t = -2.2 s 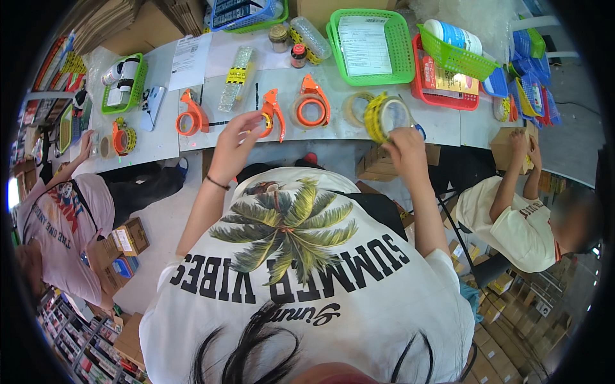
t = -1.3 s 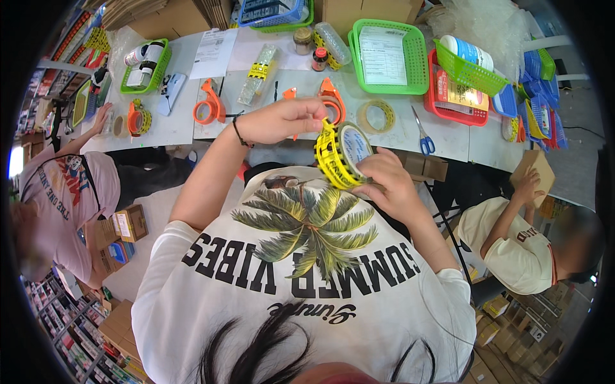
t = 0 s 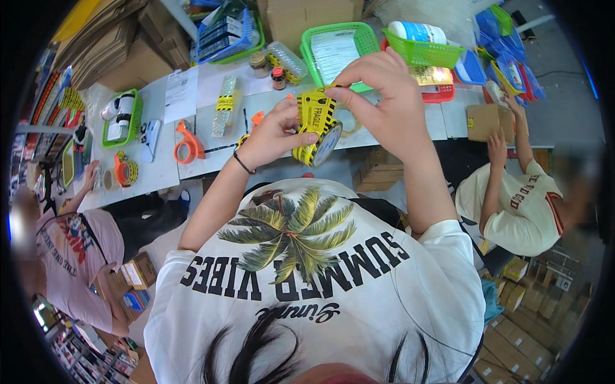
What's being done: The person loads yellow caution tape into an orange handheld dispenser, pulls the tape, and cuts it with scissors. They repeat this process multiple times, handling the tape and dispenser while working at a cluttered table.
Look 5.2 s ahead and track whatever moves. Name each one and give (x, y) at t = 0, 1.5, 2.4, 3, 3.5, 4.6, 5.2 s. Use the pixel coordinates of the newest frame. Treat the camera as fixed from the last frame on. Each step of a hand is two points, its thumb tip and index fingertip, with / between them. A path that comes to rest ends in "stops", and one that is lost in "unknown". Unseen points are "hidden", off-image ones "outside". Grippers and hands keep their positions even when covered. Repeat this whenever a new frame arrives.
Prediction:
yellow caution tape roll: (318, 140) (344, 187) (346, 196) (339, 192) (335, 189) (268, 180) (168, 158)
blue-handled scissors: (411, 115) (400, 133) (412, 169) (425, 148) hidden (394, 118) (394, 118)
strip of yellow caution tape: hidden hidden hidden (349, 119) (312, 111) (234, 125) (102, 205)
left hand: (315, 141)/(316, 115) (356, 172)/(376, 131) (362, 176)/(384, 133) (353, 178)/(350, 100) (343, 179)/(325, 99) (266, 172)/(214, 120) (117, 217)/(92, 203)
right hand: (340, 94)/(344, 88) (404, 142)/(411, 141) (420, 193)/(428, 181) (421, 153)/(430, 161) (362, 138)/(354, 128) (289, 197)/(284, 185) (171, 175)/(173, 168)

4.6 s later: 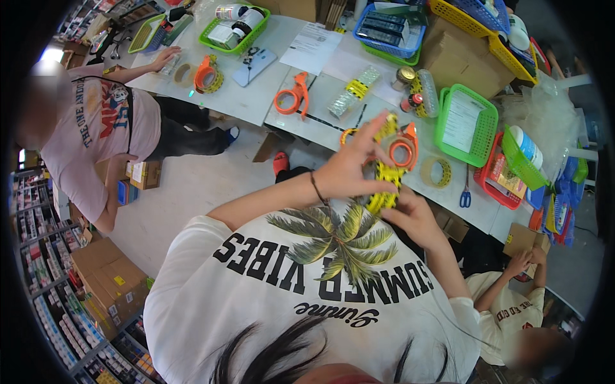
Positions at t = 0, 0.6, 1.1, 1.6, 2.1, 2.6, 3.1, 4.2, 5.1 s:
yellow caution tape roll: (383, 192) (262, 95) stops
strip of yellow caution tape: (387, 128) (176, 97) (219, 99) (301, 89) (389, 143) (414, 197) (375, 174) (249, 143) (243, 139)
orange tape dispenser with yellow-taped hub: (350, 136) (350, 136) (350, 136) (350, 136) (350, 136) (373, 141) (371, 121) (200, 158) (208, 149)
left hand: (382, 183)/(375, 109) (187, 120)/(163, 87) (220, 140)/(219, 98) (258, 97)/(261, 83) (334, 146)/(338, 134) (351, 148)/(355, 140) (365, 142)/(373, 136) (212, 137)/(260, 161) (242, 155)/(248, 167)
right hand: (384, 215)/(383, 201) (254, 112)/(260, 107) (226, 88)/(227, 87) (313, 85)/(325, 73) (399, 144)/(416, 136) (417, 197)/(431, 185) (377, 169)/(386, 148) (245, 135)/(235, 123) (234, 139)/(224, 132)

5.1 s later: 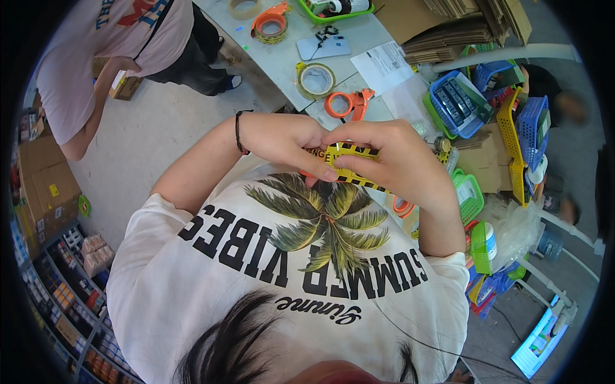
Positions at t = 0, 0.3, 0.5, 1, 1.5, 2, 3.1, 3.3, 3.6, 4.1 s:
strip of yellow caution tape: (344, 163) (344, 160) (345, 160) (353, 159) (339, 161) (338, 160) (343, 111) (353, 108) (359, 115) (354, 126)
orange tape dispenser with yellow-taped hub: (322, 165) (327, 165) (328, 164) (346, 149) (343, 153) (344, 152) (347, 94) (345, 86) (344, 91) (349, 101)
left hand: (336, 179)/(317, 181) (333, 177)/(319, 179) (332, 176)/(319, 178) (326, 175)/(330, 167) (313, 172)/(323, 164) (305, 177)/(310, 163) (337, 137)/(338, 120) (340, 138)/(343, 118) (335, 140)/(345, 123) (339, 139)/(347, 123)
right hand: (342, 162)/(330, 143) (343, 160)/(332, 141) (342, 159)/(332, 140) (373, 170)/(352, 102) (360, 165)/(340, 109) (362, 182)/(342, 115) (374, 147)/(416, 103) (361, 145)/(408, 95) (369, 135)/(401, 88) (402, 120)/(406, 98)

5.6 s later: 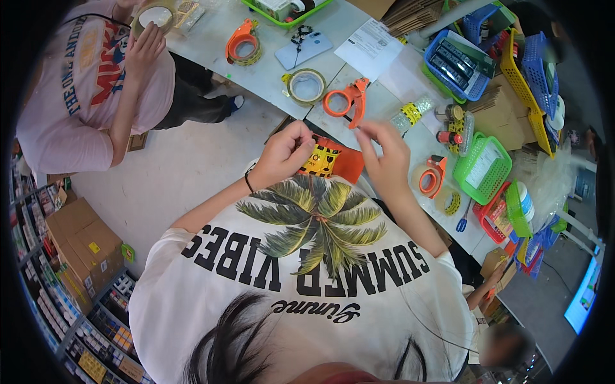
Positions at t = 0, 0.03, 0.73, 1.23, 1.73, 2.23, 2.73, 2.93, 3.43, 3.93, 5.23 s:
strip of yellow caution tape: (320, 159) (320, 159) (302, 169) hidden hidden hidden hidden hidden hidden hidden hidden
orange tape dispenser with yellow-taped hub: (332, 159) (331, 159) (312, 150) (303, 142) (244, 91) (232, 39) outside outside outside outside outside
left hand: (310, 142)/(305, 144) (309, 142)/(304, 143) (303, 186)/(298, 169) (286, 136)/(278, 109) (237, 105)/(234, 89) (209, 56)/(216, 27) outside unknown
right hand: (351, 141)/(352, 129) (353, 147)/(355, 133) (312, 181)/(312, 170) (318, 163)/(315, 156) (261, 43)/(264, 20) (253, 63)/(251, 48) outside outside outside outside (272, 69)/(270, 43)

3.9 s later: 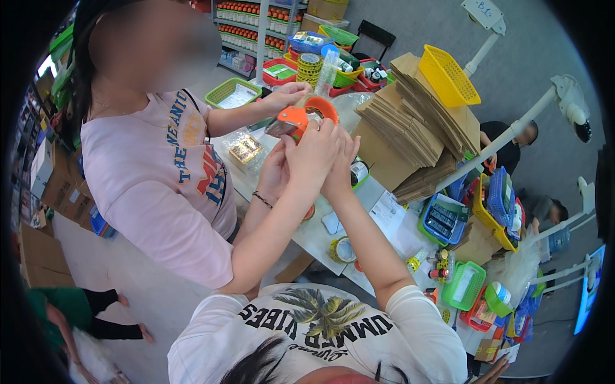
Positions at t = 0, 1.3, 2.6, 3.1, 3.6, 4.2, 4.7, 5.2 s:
orange tape dispenser with yellow-taped hub: (306, 120) (295, 97) (353, 205) (339, 250) (332, 278) (341, 283) (341, 259) (277, 183)
clear tape roll: hidden hidden (337, 211) (331, 264) (337, 294) hidden hidden hidden
left hand: (280, 129)/(310, 119) (290, 90)/(303, 96) (336, 189)/(332, 179) (326, 250)/(327, 249) (327, 284)/(327, 282) (328, 274)/(332, 271) (300, 217)/(295, 218) (279, 121)/(276, 118)
right hand: (305, 157)/(321, 129) (345, 239)/(350, 221) (350, 224)/(365, 204) (347, 262)/(344, 250) (339, 291)/(341, 265) (348, 298)/(350, 268) (352, 272)/(349, 247) (284, 201)/(291, 170)

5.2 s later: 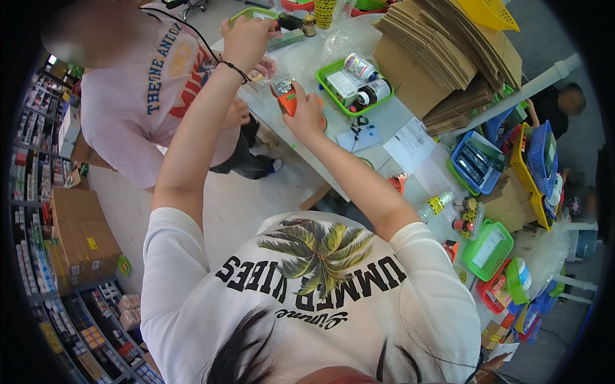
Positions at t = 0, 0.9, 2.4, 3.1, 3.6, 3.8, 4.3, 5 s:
orange tape dispenser with yellow-taped hub: (286, 99) (281, 73) (276, 118) stops
empty orange tape dispenser: (398, 182) (398, 182) (381, 184) (402, 130) (391, 112) stops
orange dispenser with clear tape: (451, 251) (451, 251) (438, 255) (439, 257) (435, 258) (437, 259) (440, 257) (458, 266)
bubble-wrapped long package with yellow label: (434, 206) (434, 206) (434, 206) (434, 206) (434, 206) (434, 206) (434, 204) (474, 246)
left hand: (272, 32)/(269, 30) (278, 10)/(275, 2) (384, 202)/(372, 186) (403, 138)/(396, 133) (393, 127)/(392, 110) (428, 196)/(437, 173) (417, 218)/(427, 190) (465, 240)/(455, 228)
right hand: (289, 116)/(296, 83) (282, 80)/(279, 79) (430, 263)/(433, 265) (433, 263)/(436, 269) (430, 265)/(428, 272) (430, 265)/(430, 271) (433, 261)/(434, 267) (461, 301)/(457, 296)

